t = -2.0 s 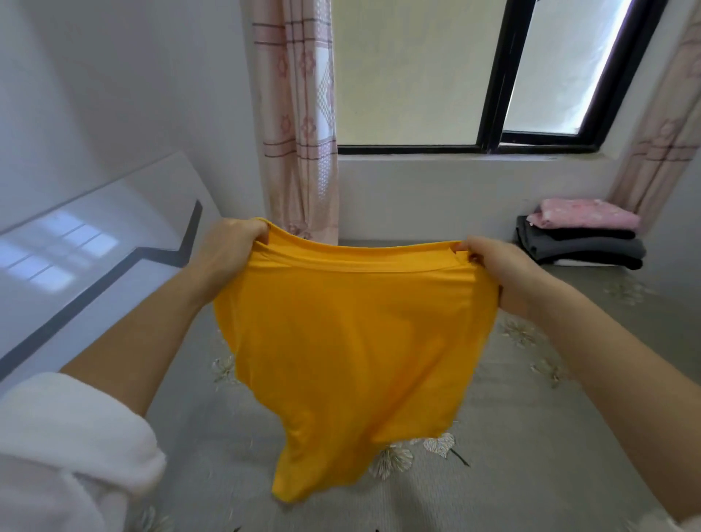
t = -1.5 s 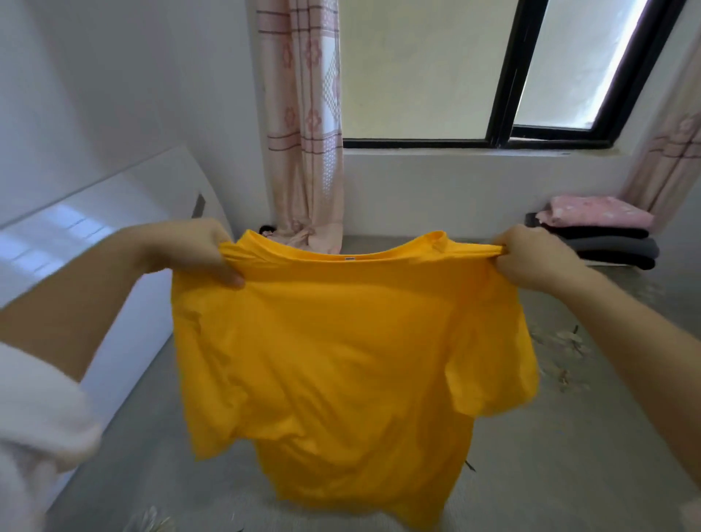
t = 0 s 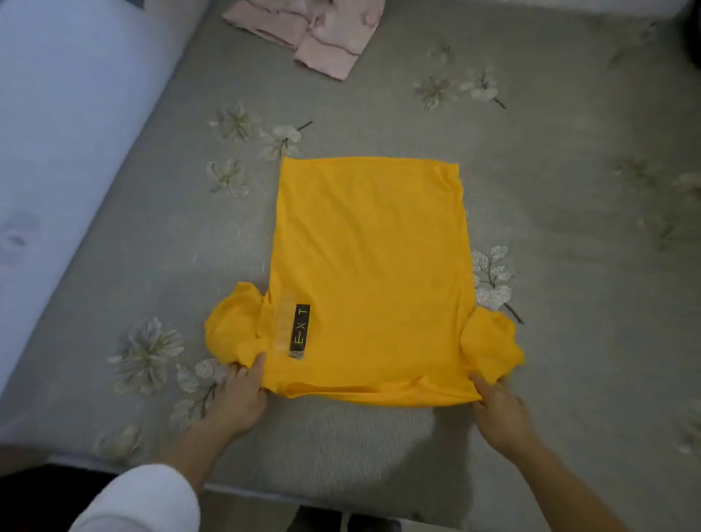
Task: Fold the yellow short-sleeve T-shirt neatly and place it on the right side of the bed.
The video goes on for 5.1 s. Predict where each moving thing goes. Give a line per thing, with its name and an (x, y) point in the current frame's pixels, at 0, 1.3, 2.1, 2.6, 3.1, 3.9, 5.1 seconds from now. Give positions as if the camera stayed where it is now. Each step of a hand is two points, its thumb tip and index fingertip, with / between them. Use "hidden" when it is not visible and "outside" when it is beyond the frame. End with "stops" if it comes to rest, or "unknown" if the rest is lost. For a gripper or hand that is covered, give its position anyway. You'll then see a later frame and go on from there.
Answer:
yellow T-shirt: (370, 285) (370, 297) (363, 298) (363, 294) (356, 293) (365, 300) (364, 350)
left hand: (263, 383)/(255, 345) (443, 444)/(457, 413) (325, 378)/(329, 362) (240, 328)/(239, 344) (202, 325)/(196, 320) (310, 383)/(314, 342) (288, 430)/(283, 434)
right hand: (471, 396)/(471, 365) (506, 347)/(505, 354) (375, 374)/(382, 336) (334, 375)/(343, 341) (333, 376)/(342, 341) (330, 381)/(342, 341) (441, 454)/(450, 445)

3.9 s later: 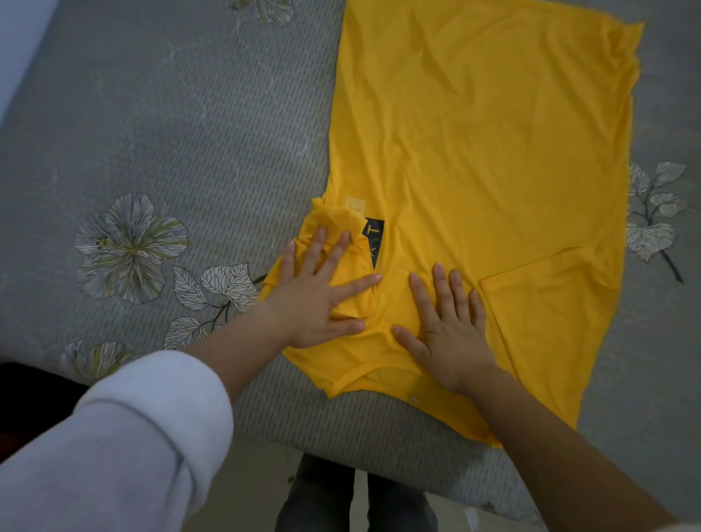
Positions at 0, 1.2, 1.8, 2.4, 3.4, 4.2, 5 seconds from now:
yellow T-shirt: (471, 214) (458, 290) (470, 216) (464, 208) (468, 207) (454, 260) (379, 240)
left hand: (366, 324)/(377, 267) (333, 384)/(328, 392) (385, 85)/(379, 86) (338, 66)/(332, 68) (305, 232)/(294, 250) (436, 322)/(430, 273) (334, 295)/(316, 278)
right hand: (395, 325)/(417, 271) (556, 452)/(585, 448) (614, 140)/(605, 149) (621, 130)/(615, 131) (613, 309)/(617, 314) (601, 310)/(582, 294) (383, 252)/(378, 251)

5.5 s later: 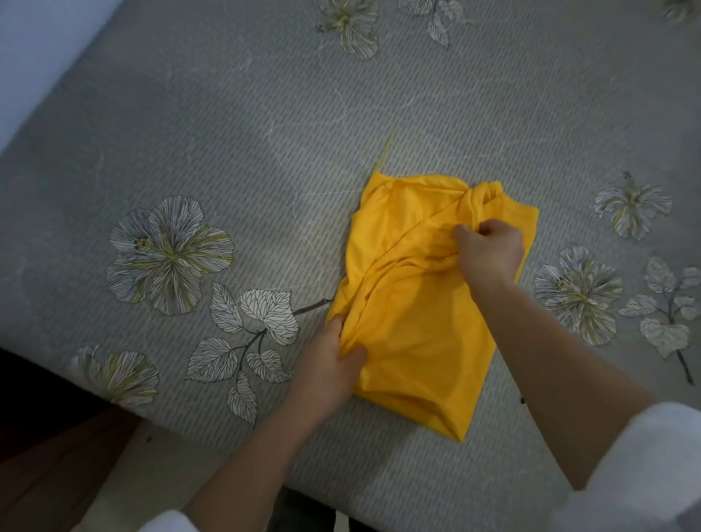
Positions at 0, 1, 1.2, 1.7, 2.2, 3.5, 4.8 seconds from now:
yellow T-shirt: (427, 298) (408, 297) (369, 329) (354, 340) (352, 357) hidden hidden
left hand: (365, 339)/(357, 307) (312, 342)/(304, 324) (252, 323)/(225, 298) (271, 356)/(244, 348) (262, 365)/(258, 361) unknown
right hand: (459, 222)/(472, 238) (470, 326)/(473, 334) (425, 402)/(432, 419) (450, 279)/(475, 264) (446, 335)/(450, 324) unknown

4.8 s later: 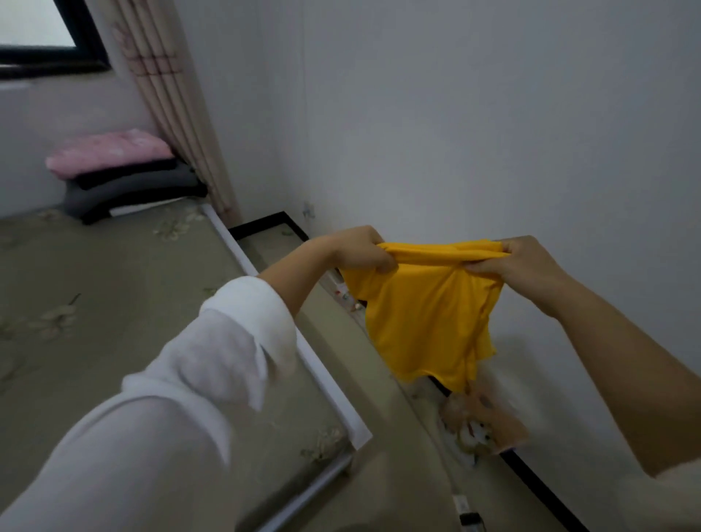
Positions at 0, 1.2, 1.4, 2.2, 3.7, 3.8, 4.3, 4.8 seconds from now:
yellow T-shirt: (429, 309) (300, 127) (272, 114) (152, 73) (100, 136) (100, 135) (102, 138) (104, 140)
left hand: (389, 264)/(374, 264) (265, 108)/(267, 115) (236, 99)/(235, 99) (127, 63)/(129, 67) (124, 142)/(122, 141) (125, 143)/(123, 141) (130, 144)/(129, 142) (133, 139)/(131, 140)
right hand: (464, 264)/(463, 260) (315, 103)/(321, 100) (282, 95)/(290, 86) (151, 49)/(149, 51) (113, 118)/(121, 124) (113, 120)/(118, 122) (119, 121)/(116, 123) (121, 129)/(120, 130)

